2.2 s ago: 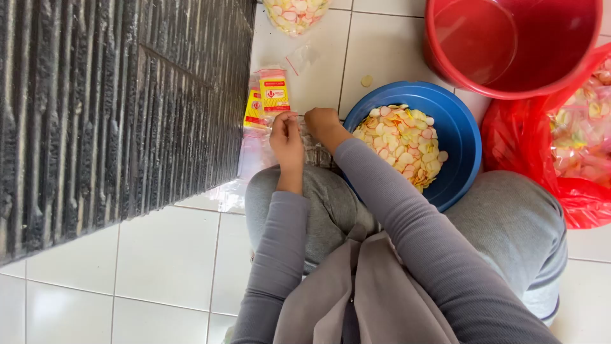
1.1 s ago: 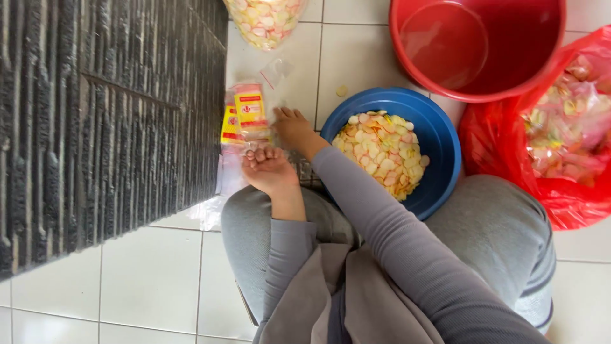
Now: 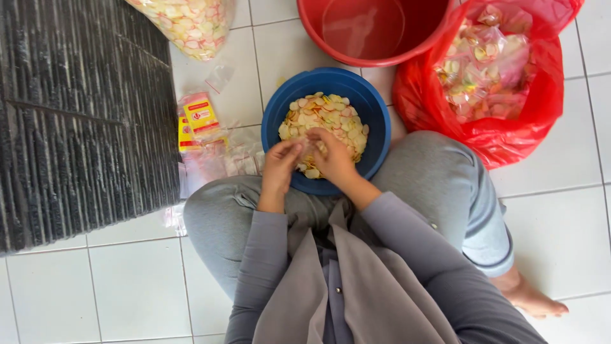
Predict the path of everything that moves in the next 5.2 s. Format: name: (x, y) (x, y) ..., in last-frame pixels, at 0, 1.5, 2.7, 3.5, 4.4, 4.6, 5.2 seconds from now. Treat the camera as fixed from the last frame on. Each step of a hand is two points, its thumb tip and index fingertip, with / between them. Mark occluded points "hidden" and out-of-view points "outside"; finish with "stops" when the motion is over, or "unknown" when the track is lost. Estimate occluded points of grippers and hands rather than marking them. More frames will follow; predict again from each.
small clear zip bag: (305, 148) (305, 147) (294, 140) (305, 143) (293, 132) (289, 136) (300, 146)
left hand: (302, 144)/(299, 138) (303, 147)/(296, 164) (307, 134)/(301, 132) (312, 144)/(310, 128) (305, 135)/(294, 113) (305, 135)/(304, 128) (316, 144)/(311, 139)
right hand: (314, 149)/(308, 131) (314, 143)/(315, 143) (326, 116)/(321, 106) (318, 143)/(315, 141) (333, 123)/(336, 112) (326, 131)/(327, 132) (309, 140)/(301, 136)

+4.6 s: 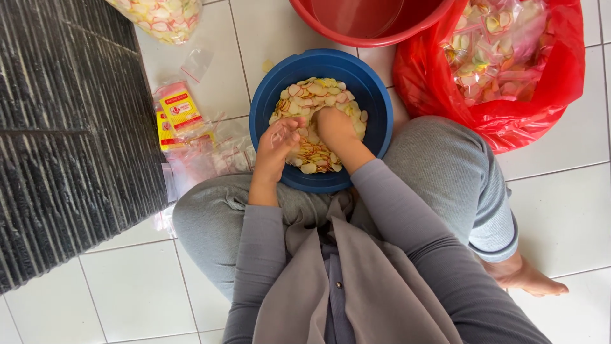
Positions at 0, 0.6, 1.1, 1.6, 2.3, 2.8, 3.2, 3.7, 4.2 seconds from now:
small clear zip bag: (283, 136) (295, 145) (287, 142) (276, 138) (284, 143) (297, 148) (289, 144) (288, 143) (301, 146)
left hand: (301, 134)/(298, 125) (313, 141)/(307, 136) (309, 147)/(296, 130) (292, 135)/(289, 127) (313, 146)/(299, 138) (311, 149)/(306, 145) (317, 147)/(305, 143) (312, 144)/(301, 141) (318, 149)/(312, 143)
right hand: (322, 122)/(324, 122) (305, 140)/(296, 137) (317, 112)/(313, 109) (326, 142)/(328, 143) (323, 133)/(322, 128) (306, 146)/(305, 146) (316, 114)/(314, 111) (323, 129)/(327, 125) (306, 129)/(307, 132)

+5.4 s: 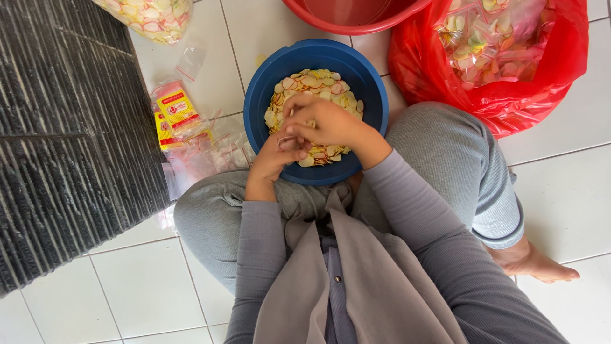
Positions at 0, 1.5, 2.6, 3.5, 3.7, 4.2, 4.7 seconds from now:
small clear zip bag: (288, 143) (289, 142) (294, 146) (270, 137) (273, 135) (284, 137) (274, 138)
left hand: (310, 155)/(304, 143) (310, 155)/(303, 142) (318, 160)/(314, 142) (299, 136)/(281, 134) (301, 134)/(284, 129) (297, 130)/(292, 128) (304, 137)/(287, 134)
right hand: (286, 130)/(281, 130) (293, 131)/(276, 126) (293, 141)/(300, 142) (320, 91)/(314, 77) (321, 91)/(315, 88) (289, 134)/(285, 126) (321, 80)/(322, 77)

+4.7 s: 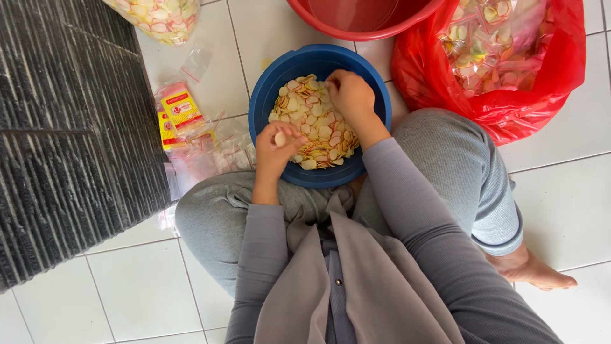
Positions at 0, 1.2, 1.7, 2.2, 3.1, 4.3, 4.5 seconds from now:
small clear zip bag: (281, 140) (298, 145) (299, 143) (266, 134) (280, 134) (305, 160) (305, 152)
left hand: (311, 139)/(294, 136) (321, 156)/(317, 143) (319, 152)/(311, 141) (295, 126)/(279, 124) (304, 132)/(292, 126) (307, 141)/(321, 140) (295, 128)/(319, 133)
right hand: (328, 84)/(329, 82) (298, 143)/(302, 144) (302, 136)/(305, 135) (288, 104)/(286, 100) (305, 99)/(302, 97) (305, 146)/(309, 146) (309, 129)/(316, 145)

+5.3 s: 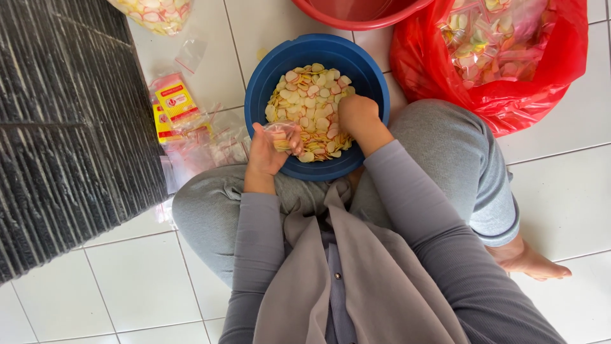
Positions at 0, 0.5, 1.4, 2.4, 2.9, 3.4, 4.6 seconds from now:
small clear zip bag: (281, 138) (277, 140) (297, 139) (295, 139) (291, 140) (280, 135) (283, 137)
left hand: (250, 125)/(300, 128) (246, 133)/(292, 128) (299, 127)/(312, 138) (287, 131)/(308, 129) (282, 130)/(301, 139) (262, 133)/(289, 130) (284, 139)/(300, 125)
right hand: (348, 120)/(350, 120) (322, 119)/(324, 118) (305, 131)/(299, 132) (310, 106)/(302, 106) (303, 114)/(297, 115) (327, 116)/(331, 116) (333, 113)/(337, 111)

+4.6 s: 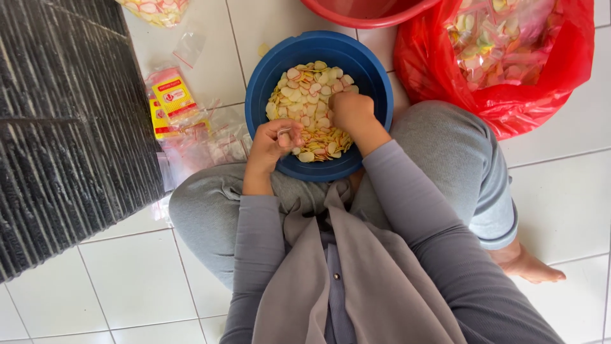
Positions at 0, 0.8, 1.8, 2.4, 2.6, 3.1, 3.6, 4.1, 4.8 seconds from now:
small clear zip bag: (285, 138) (293, 134) (295, 131) (297, 137) (302, 135) (315, 129) (294, 130) (284, 129) (294, 134)
left hand: (286, 140)/(302, 125) (314, 138)/(302, 111) (303, 124)/(290, 101) (310, 139)/(289, 103) (321, 140)/(311, 115) (305, 132)/(306, 109) (285, 125)/(286, 118) (270, 118)/(282, 114) (316, 137)/(305, 119)
right hand: (336, 112)/(339, 111) (319, 122)/(317, 117) (300, 127)/(301, 124) (301, 137)/(296, 131) (310, 127)/(310, 127) (321, 124)/(323, 124) (330, 88)/(333, 88) (340, 98)/(340, 95) (315, 108)/(314, 100)

